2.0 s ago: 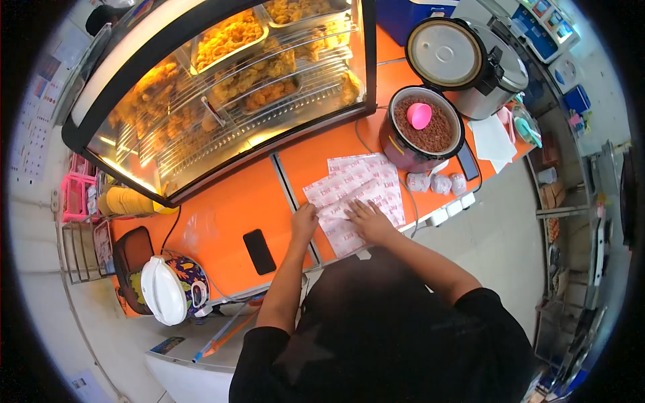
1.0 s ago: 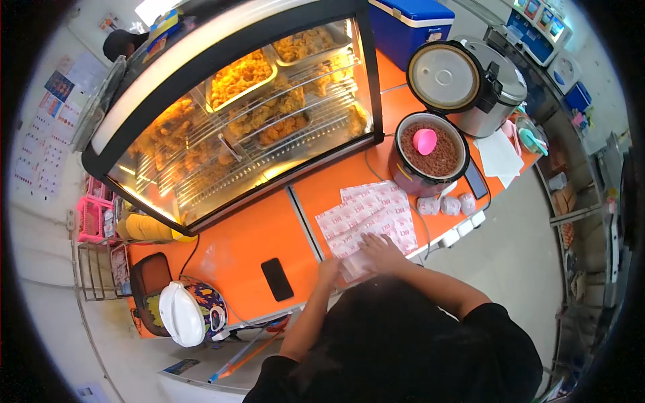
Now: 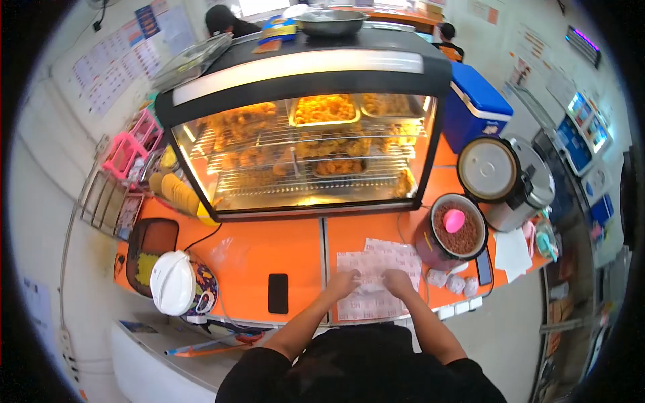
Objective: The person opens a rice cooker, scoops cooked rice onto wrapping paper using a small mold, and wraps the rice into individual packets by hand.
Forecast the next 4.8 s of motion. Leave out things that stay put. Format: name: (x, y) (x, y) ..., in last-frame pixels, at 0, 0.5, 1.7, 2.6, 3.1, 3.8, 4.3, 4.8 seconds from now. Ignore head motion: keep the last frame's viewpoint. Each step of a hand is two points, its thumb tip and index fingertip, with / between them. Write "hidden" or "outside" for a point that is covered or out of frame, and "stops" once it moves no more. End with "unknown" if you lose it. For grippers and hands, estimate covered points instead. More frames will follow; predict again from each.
red-printed paper rice wrapper: (370, 279) (366, 280) (366, 286) (394, 287) (459, 291) (475, 286) (445, 296) (446, 294)
left hand: (359, 284)/(358, 278) (351, 282)/(349, 274) (352, 288)/(349, 282) (390, 294)/(395, 279) (450, 306)/(456, 291) (479, 291)/(468, 284) (446, 300)/(434, 293) (433, 288)/(429, 282)
right hand: (383, 280)/(383, 276) (385, 279)/(386, 268) (384, 283)/(385, 279) (401, 281)/(395, 277) (455, 294)/(456, 286) (480, 275)/(473, 276) (495, 224)/(494, 215) (466, 226)/(462, 222)

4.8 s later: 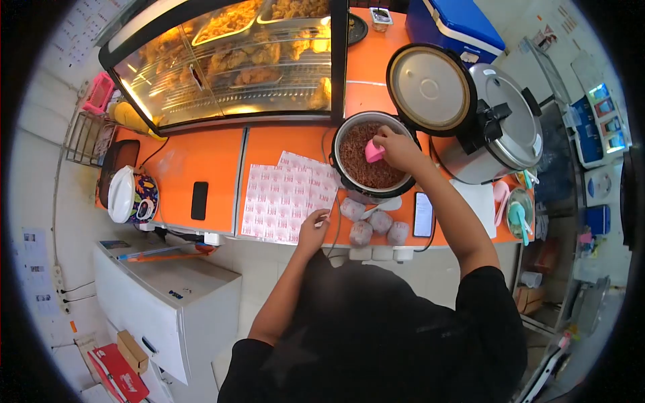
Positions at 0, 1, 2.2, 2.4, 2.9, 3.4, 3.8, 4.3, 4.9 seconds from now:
pink rice mold cup: (374, 151) (362, 170) (366, 153) (380, 151) (354, 158) (371, 147) (371, 153) (361, 162) (375, 147)
left hand: (329, 220)/(328, 211) (356, 212)/(344, 180) (334, 192)/(328, 173) (334, 191)/(328, 174) (346, 204)/(341, 175) (343, 202)/(334, 172) (344, 205)/(334, 172) (344, 208)/(335, 177) (326, 202)/(329, 179)
right hand: (383, 154)/(378, 148) (366, 176)/(367, 169) (367, 165)/(369, 146) (374, 164)/(381, 148) (346, 167)/(356, 163) (365, 160)/(368, 149) (358, 164)/(370, 157) (358, 164)/(361, 165) (379, 146)/(368, 144)

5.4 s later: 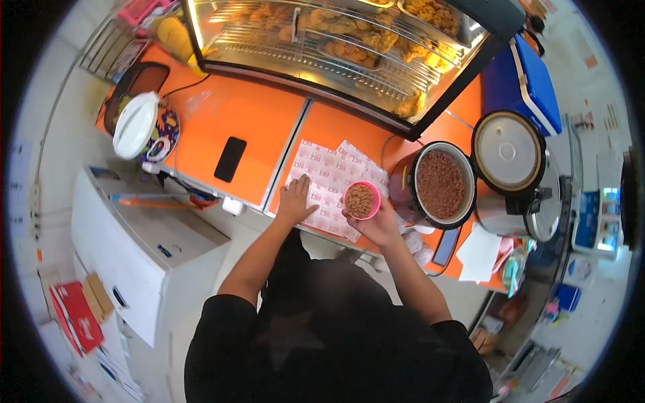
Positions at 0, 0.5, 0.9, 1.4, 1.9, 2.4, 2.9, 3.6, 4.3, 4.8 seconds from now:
pink rice mold cup: (362, 200) (325, 192) (324, 194) (328, 191) (322, 188) (452, 190) (441, 178) stops
left hand: (316, 208)/(306, 178) (303, 203)/(302, 164) (301, 204)/(301, 163) (302, 206)/(301, 164) (296, 189)/(304, 164) (302, 167)/(310, 155) (310, 165)/(309, 146) (291, 168)/(297, 166) (294, 189)/(290, 192) (293, 177)/(289, 169)
right hand: (380, 189)/(355, 187) (305, 191)/(306, 176) (310, 191)/(309, 178) (310, 196)/(306, 182) (312, 197)/(308, 181) (429, 183)/(459, 172) (324, 180)/(331, 162) (303, 203)/(314, 184) (304, 211)/(315, 191) (314, 202)/(318, 195)

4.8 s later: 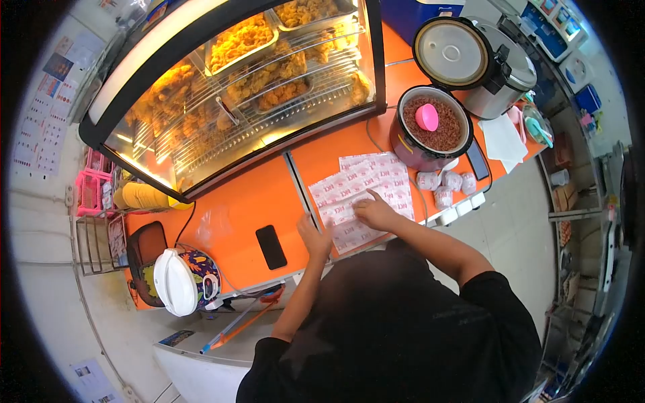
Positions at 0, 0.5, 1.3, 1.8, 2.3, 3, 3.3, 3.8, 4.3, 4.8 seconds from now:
red-printed paper rice wrapper: (353, 210) (351, 204) (354, 222) (353, 212) (356, 224) (449, 202) (477, 200) (459, 159) stops
red-printed paper rice wrapper: (345, 191) (345, 191) (345, 191) (345, 191) (345, 191) (345, 191) (345, 191) (345, 191) (345, 191) (359, 211)
left hand: (330, 218)/(322, 215) (337, 209)/(333, 200) (344, 232)/(342, 223) (335, 219)/(331, 215) (349, 226)/(353, 213) (455, 215)/(451, 201) (478, 202)/(476, 180) (471, 189)/(466, 177) (425, 154)/(414, 149) (402, 171)/(386, 171)
right hand: (360, 221)/(358, 214) (368, 200)/(367, 193) (371, 222)/(365, 208) (369, 209)/(368, 203) (366, 217)/(361, 216) (452, 206)/(448, 191) (489, 205)/(473, 186) (462, 157)/(468, 150) (473, 133)/(465, 129) (449, 106)/(445, 94)

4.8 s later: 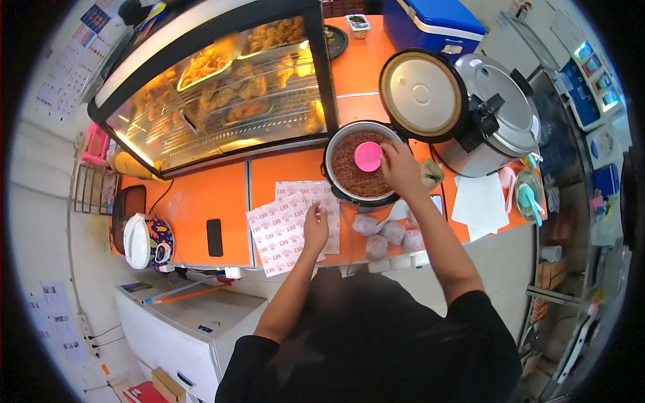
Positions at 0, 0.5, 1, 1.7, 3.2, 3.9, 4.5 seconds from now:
pink rice mold cup: (369, 156) (364, 173) (357, 154) (353, 164) (358, 172) (361, 166) (349, 171)
red-printed paper rice wrapper: (282, 234) (276, 226) (270, 223) stops
left hand: (325, 211)/(316, 205) (318, 232)/(297, 207) (333, 213)/(320, 184) (334, 210)/(321, 178) (339, 217)/(327, 184) (334, 217)/(323, 185) (342, 219)/(332, 189)
right hand: (385, 159)/(386, 143) (375, 177)/(369, 167) (352, 166)/(358, 149) (350, 162)/(354, 166) (355, 183)/(361, 175) (365, 179)/(360, 159) (344, 182)/(350, 179)

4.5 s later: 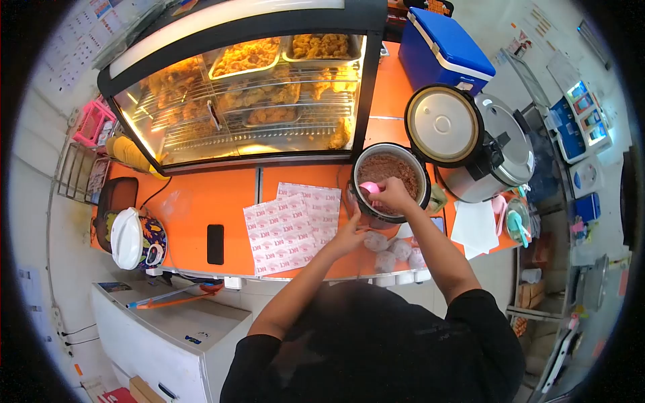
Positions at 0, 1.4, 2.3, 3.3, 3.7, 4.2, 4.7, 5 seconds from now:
pink rice mold cup: (370, 188) (285, 236) (359, 201) (372, 175) stops
left hand: (368, 233)/(358, 204) (269, 255)/(250, 226) (253, 226)/(252, 213) (243, 237)/(247, 234) (248, 228)/(250, 225) (251, 236)/(251, 240) (252, 238)/(256, 243) (263, 239)/(261, 227)
right hand: (372, 198)/(377, 196) (267, 247)/(260, 234) (318, 210)/(331, 185) (263, 245)/(261, 228) (277, 260)/(271, 235) (271, 258)/(270, 237) (278, 251)/(274, 241) (275, 238)/(277, 234)

